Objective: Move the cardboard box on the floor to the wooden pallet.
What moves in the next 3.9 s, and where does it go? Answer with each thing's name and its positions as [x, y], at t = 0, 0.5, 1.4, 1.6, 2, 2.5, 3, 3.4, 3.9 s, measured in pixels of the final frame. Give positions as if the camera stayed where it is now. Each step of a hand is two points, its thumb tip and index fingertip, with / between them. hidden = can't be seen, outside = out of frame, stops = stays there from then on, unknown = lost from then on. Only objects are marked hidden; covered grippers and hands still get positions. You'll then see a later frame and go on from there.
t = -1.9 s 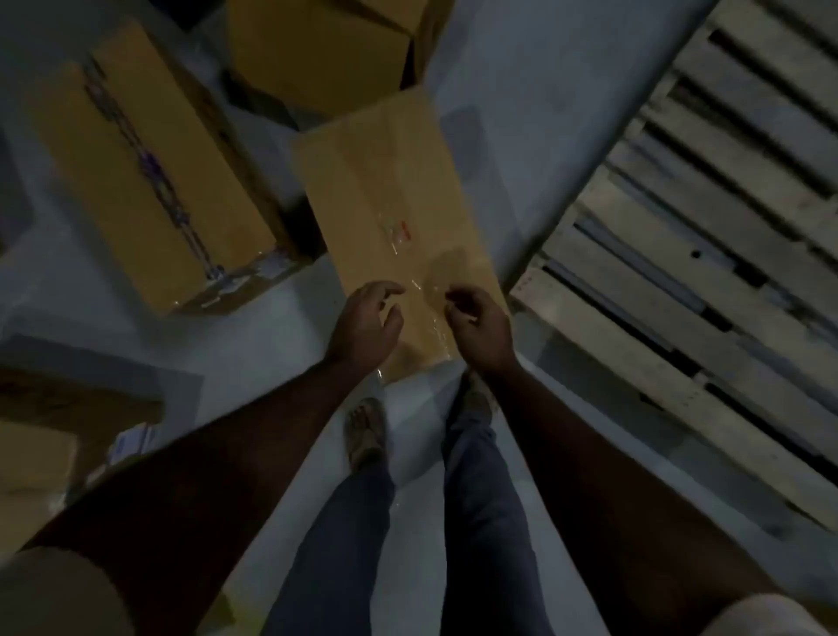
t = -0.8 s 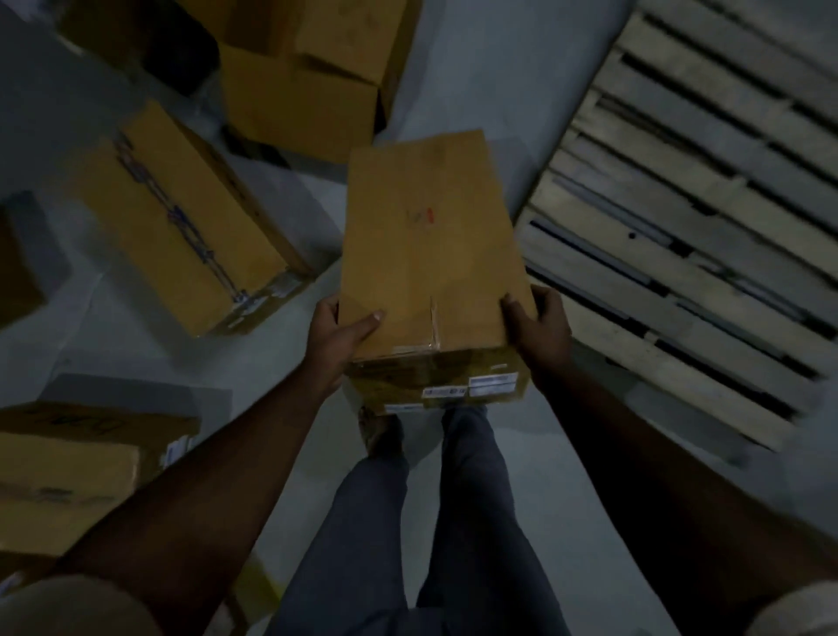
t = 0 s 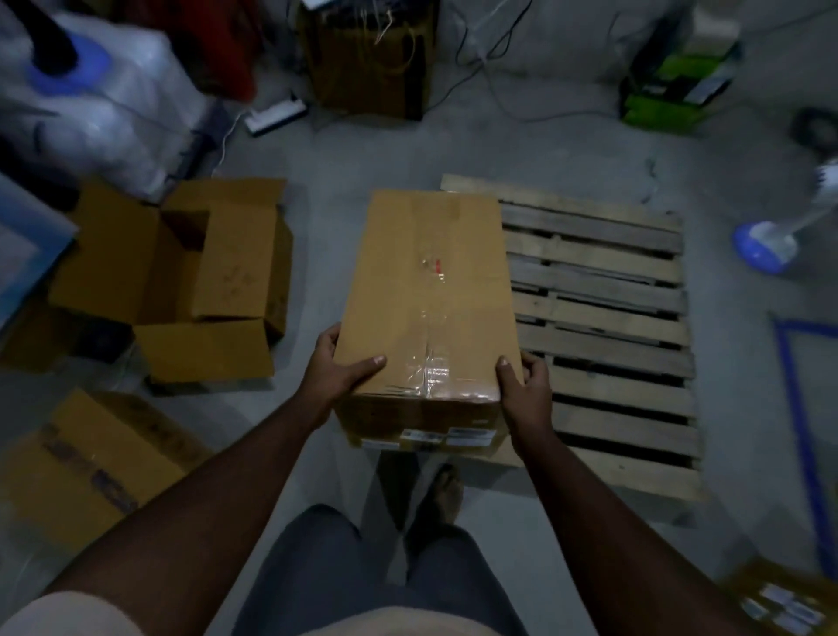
cardboard box with clear tape and red mark: [429, 312] [469, 201] [477, 210] [479, 207] [479, 209] [480, 207] [472, 222] stops
left hand: [383, 360]/[346, 326] [434, 233]/[412, 205] [438, 249]/[431, 222] [436, 246]/[434, 223] [435, 247]/[432, 222] [436, 249]/[434, 231] [355, 324]/[358, 313] [169, 486]/[167, 474] [76, 567]/[75, 560]
right hand: [502, 356]/[516, 354] [516, 245]/[523, 243] [491, 257]/[515, 255] [493, 255]/[516, 253] [494, 261]/[515, 251] [495, 261]/[519, 253] [391, 293]/[390, 288] [188, 444]/[185, 439] [92, 543]/[75, 552]

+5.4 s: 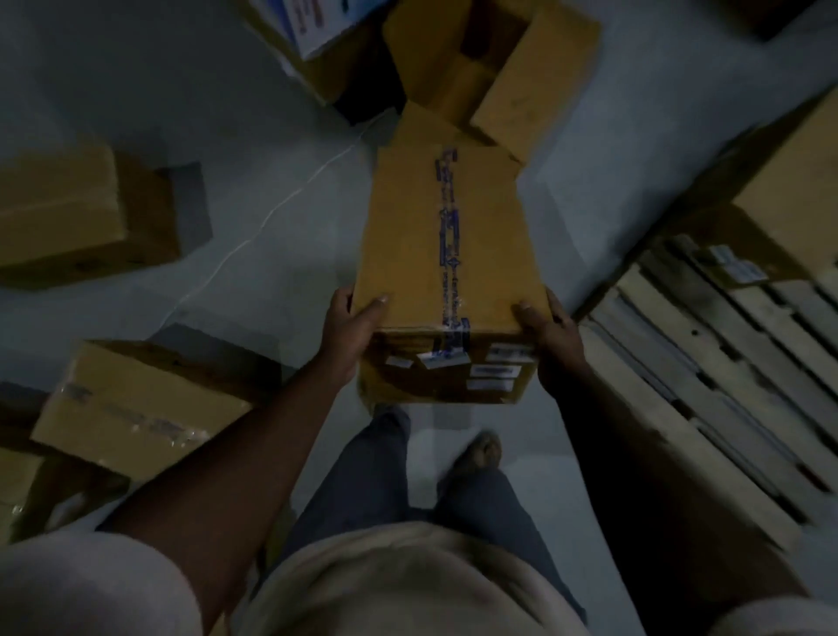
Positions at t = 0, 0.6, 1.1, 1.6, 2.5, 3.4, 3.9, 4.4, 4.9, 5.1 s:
cardboard box with blue printed tape: [449, 269] [783, 491] outside outside outside outside outside outside outside outside
left hand: [386, 298]/[367, 290] [764, 523]/[717, 476] outside outside outside/[836, 248] [809, 286]/[824, 260] [805, 281]/[819, 275] [803, 289]/[810, 288] [811, 290]/[819, 285] outside
right hand: [520, 304]/[528, 288] outside outside outside outside outside outside outside outside outside

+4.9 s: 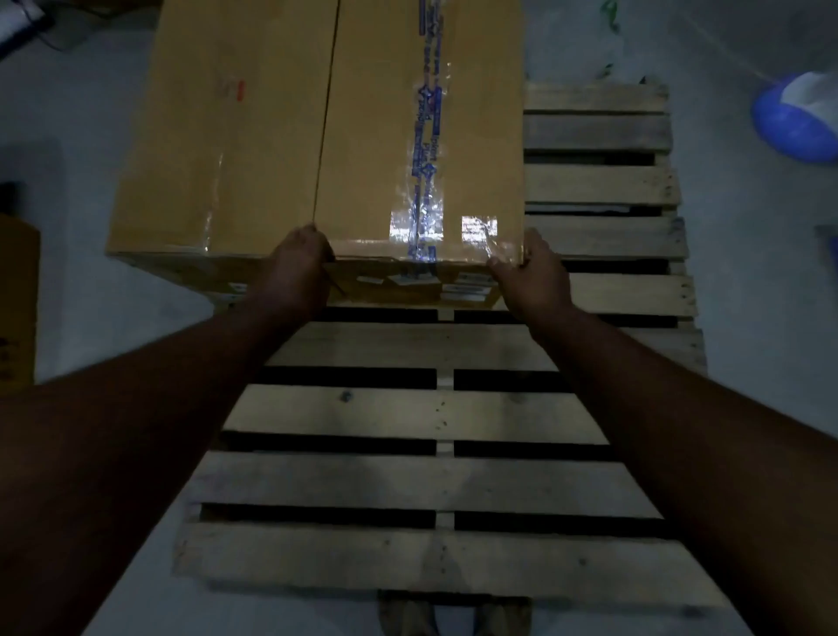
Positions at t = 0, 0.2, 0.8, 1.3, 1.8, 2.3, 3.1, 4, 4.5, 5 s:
left hand: [317, 277]/[324, 259] [400, 333]/[401, 281] unknown
right hand: [487, 261]/[504, 235] [533, 304]/[534, 272] unknown

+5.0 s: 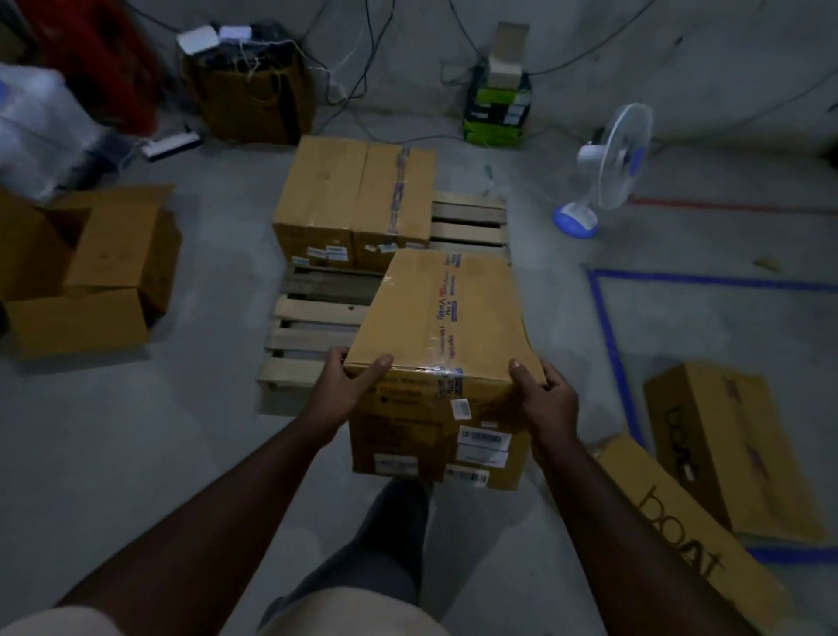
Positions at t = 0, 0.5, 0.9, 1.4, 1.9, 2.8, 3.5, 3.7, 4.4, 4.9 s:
cardboard box with blue and red printed tape: [445, 361] [494, 205] [487, 186] [469, 202] [469, 201] [458, 218] stops
left hand: [389, 354]/[360, 351] [459, 220]/[439, 223] [464, 205]/[446, 204] [444, 241]/[431, 229] [435, 244]/[429, 226] [450, 233]/[444, 230] [264, 548]/[262, 532] outside unknown
right hand: [515, 360]/[533, 354] [536, 216]/[551, 216] [520, 215]/[527, 210] [495, 238]/[503, 231] [487, 250]/[496, 234] [496, 219]/[494, 210] [280, 466]/[264, 468] outside unknown

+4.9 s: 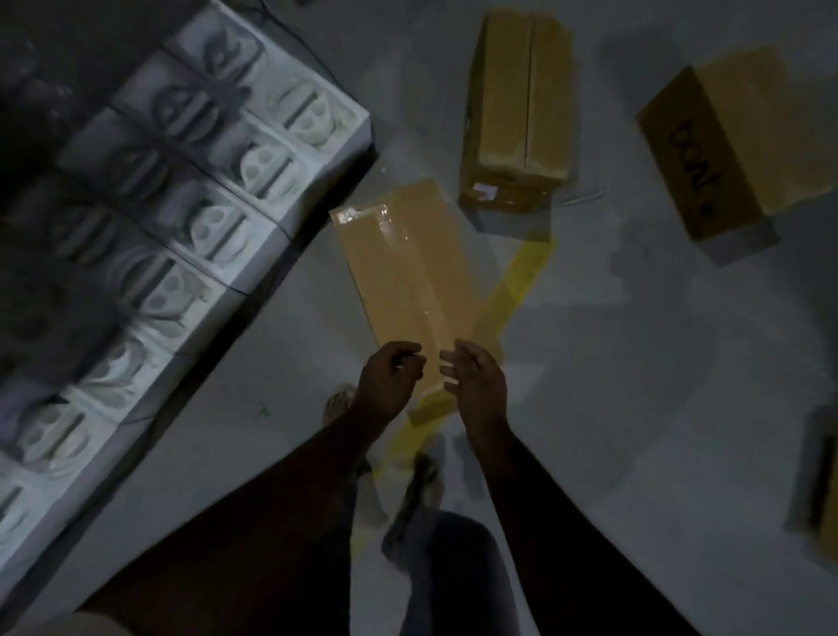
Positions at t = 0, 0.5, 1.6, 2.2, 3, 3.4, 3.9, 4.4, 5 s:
cardboard box with large white label: [412, 288] [406, 277] [687, 570] outside outside outside outside outside outside
left hand: [421, 358]/[421, 352] [421, 333]/[371, 332] [710, 554]/[703, 483] outside outside outside outside outside outside
right hand: [460, 357]/[457, 350] [465, 321]/[486, 305] outside outside outside outside outside outside outside

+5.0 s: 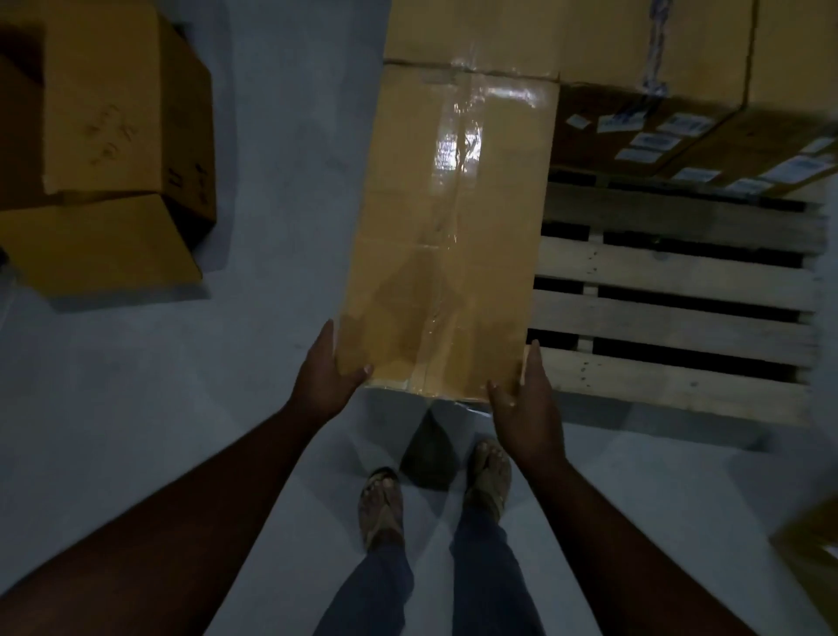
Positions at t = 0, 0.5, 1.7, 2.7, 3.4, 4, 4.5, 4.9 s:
left hand: [373, 364]/[338, 319] outside outside outside outside outside outside unknown
right hand: [494, 379]/[531, 339] [279, 630]/[261, 578] outside outside outside outside outside unknown

